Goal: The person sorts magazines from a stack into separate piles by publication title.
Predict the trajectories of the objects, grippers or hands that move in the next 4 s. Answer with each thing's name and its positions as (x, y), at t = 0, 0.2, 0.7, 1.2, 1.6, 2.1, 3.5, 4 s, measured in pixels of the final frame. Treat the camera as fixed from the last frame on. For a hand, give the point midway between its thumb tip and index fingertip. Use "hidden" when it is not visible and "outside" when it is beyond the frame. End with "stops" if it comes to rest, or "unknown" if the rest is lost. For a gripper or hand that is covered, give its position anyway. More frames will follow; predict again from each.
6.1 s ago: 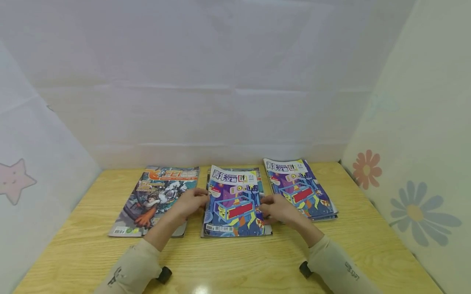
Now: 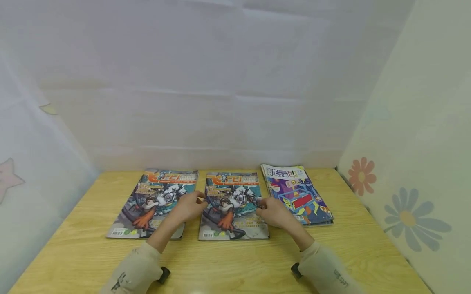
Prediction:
comic magazine with orange title: (233, 204) (233, 204) (234, 204) (235, 203) (233, 198) (224, 193) (160, 199) (156, 201)
left hand: (200, 200) (198, 202) (199, 198) (203, 197) (201, 191) (189, 188) (126, 197) (120, 199)
right hand: (251, 208) (255, 216) (255, 217) (252, 217) (255, 204) (251, 195) (188, 201) (181, 204)

